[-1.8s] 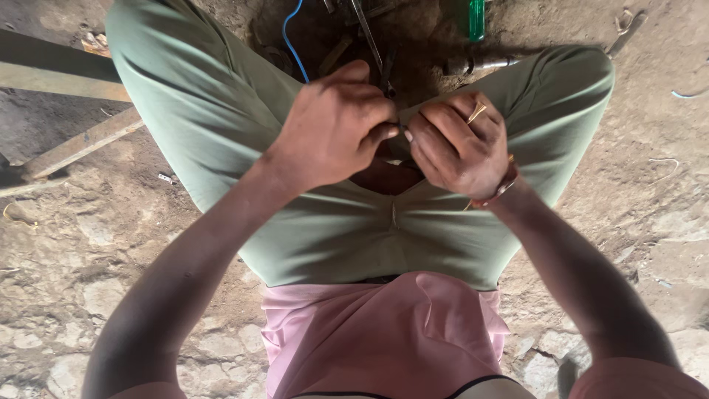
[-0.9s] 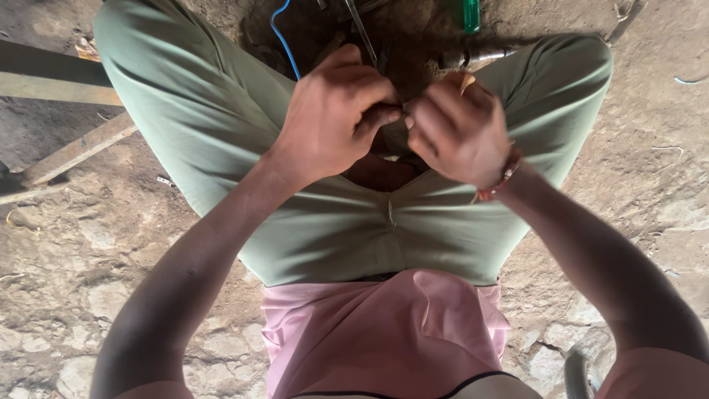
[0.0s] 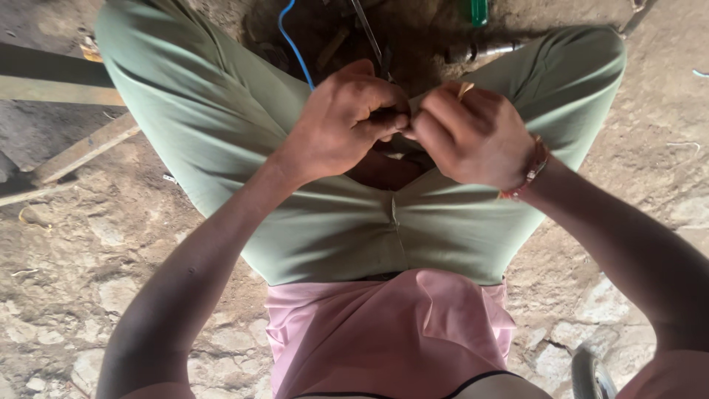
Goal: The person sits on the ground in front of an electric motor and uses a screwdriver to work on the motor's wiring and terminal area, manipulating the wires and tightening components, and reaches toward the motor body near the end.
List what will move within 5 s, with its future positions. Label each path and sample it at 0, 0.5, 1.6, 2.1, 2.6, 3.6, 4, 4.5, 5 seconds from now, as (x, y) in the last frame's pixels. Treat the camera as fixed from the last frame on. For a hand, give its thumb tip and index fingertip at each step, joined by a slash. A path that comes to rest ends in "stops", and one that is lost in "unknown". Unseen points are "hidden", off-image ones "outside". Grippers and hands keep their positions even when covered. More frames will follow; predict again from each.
blue wire: (298, 58) (294, 57) (288, 26) (284, 23) (282, 22) (284, 21) (307, 47) (317, 56) (294, 46)
long metal wrench: (366, 24) (366, 24) (366, 24) (380, 8) (437, 33) (401, 18) outside stops
left hand: (403, 127)/(397, 119) (392, 107)/(389, 100) (351, 48)/(354, 51) (354, 48)/(355, 52) (355, 44)/(351, 42) (350, 39)/(347, 47) (345, 65)/(357, 70) (361, 78)/(370, 82) (357, 51)/(355, 57)
right hand: (406, 136)/(432, 123) (427, 93)/(420, 112) (402, 22)/outside (385, 34)/(393, 28) (429, 61)/(423, 49) (429, 55)/(444, 23) (407, 82)/(403, 75) (354, 119)/(354, 108) (407, 65)/(405, 52)

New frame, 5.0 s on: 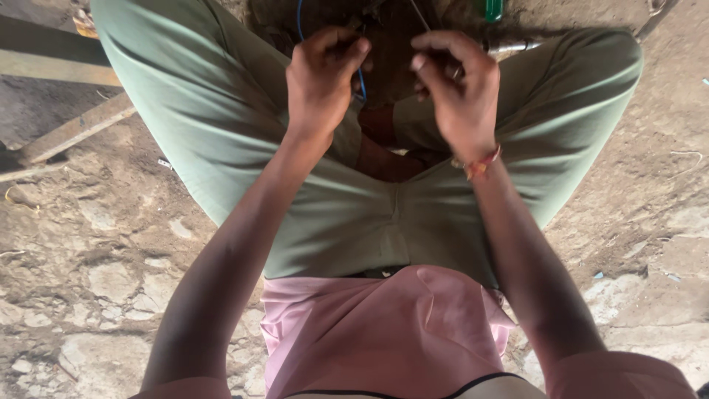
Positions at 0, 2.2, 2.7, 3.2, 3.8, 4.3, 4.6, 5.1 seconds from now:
blue wire: (300, 31) hidden hidden (306, 61) (286, 43) (310, 40) (321, 53) (314, 54)
right hand: (418, 58)/(417, 44) (395, 38)/(405, 19) (405, 22)/(415, 6) (392, 43)/(393, 32) (390, 68)/(392, 54) (381, 35)/(380, 16) outside outside

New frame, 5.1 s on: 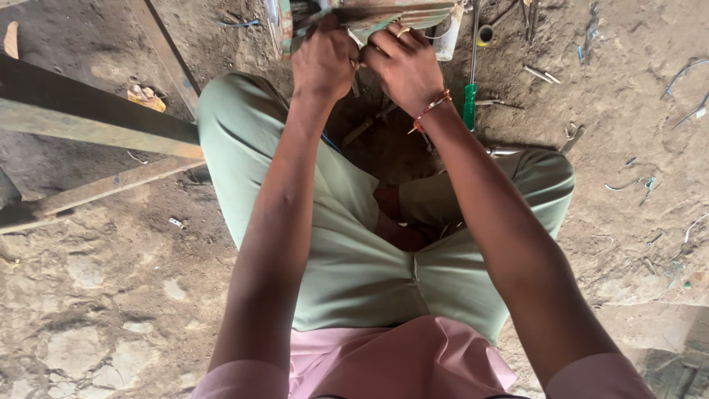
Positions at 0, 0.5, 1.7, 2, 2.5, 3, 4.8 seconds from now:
blue wire: (329, 140) hidden hidden hidden hidden (326, 139) (307, 114)
left hand: (348, 49)/(354, 55) (349, 38)/(342, 42) (350, 42)/(348, 38) (347, 51)/(348, 35) (365, 68)/(353, 45) (342, 60)/(346, 40) (341, 177)/(347, 175)
right hand: (380, 64)/(370, 59) (363, 69)/(362, 61) (379, 76)/(377, 62) (380, 72)/(374, 66) (375, 70)/(371, 69) (408, 93)/(416, 84) unknown

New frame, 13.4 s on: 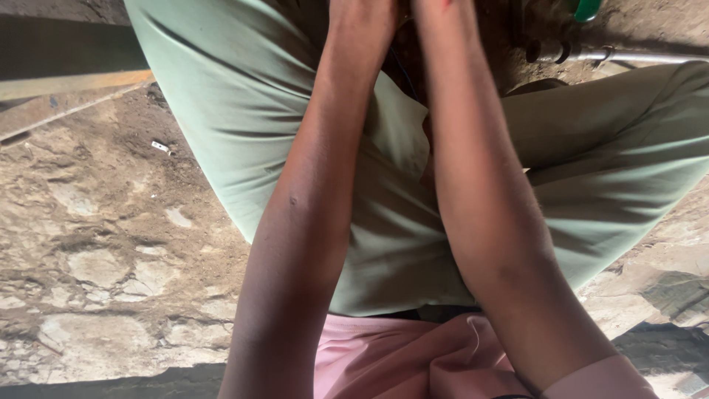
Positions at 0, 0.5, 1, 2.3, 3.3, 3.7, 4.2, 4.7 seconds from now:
green-handled screwdriver: (587, 9) outside (579, 7) (396, 20) (393, 15) (397, 16) (404, 15) (396, 14)

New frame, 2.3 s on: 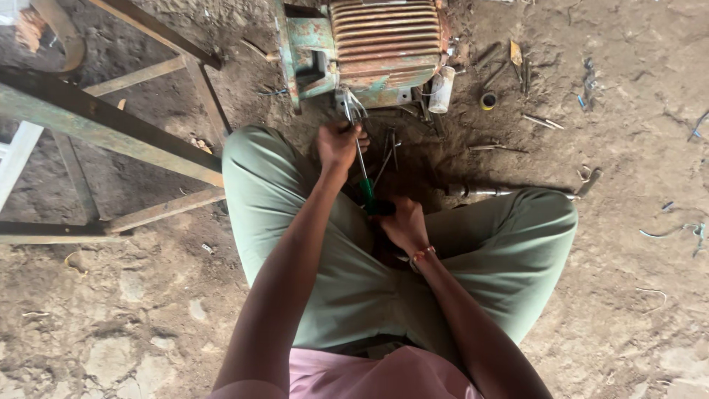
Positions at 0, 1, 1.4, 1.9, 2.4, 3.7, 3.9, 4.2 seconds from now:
left hand: (362, 121)/(363, 128) (356, 123)/(357, 127) (354, 121)/(359, 128) (364, 132)/(353, 136) (346, 129)/(346, 120) (355, 126)/(353, 117) (359, 124)/(350, 116) (360, 122)/(363, 125)

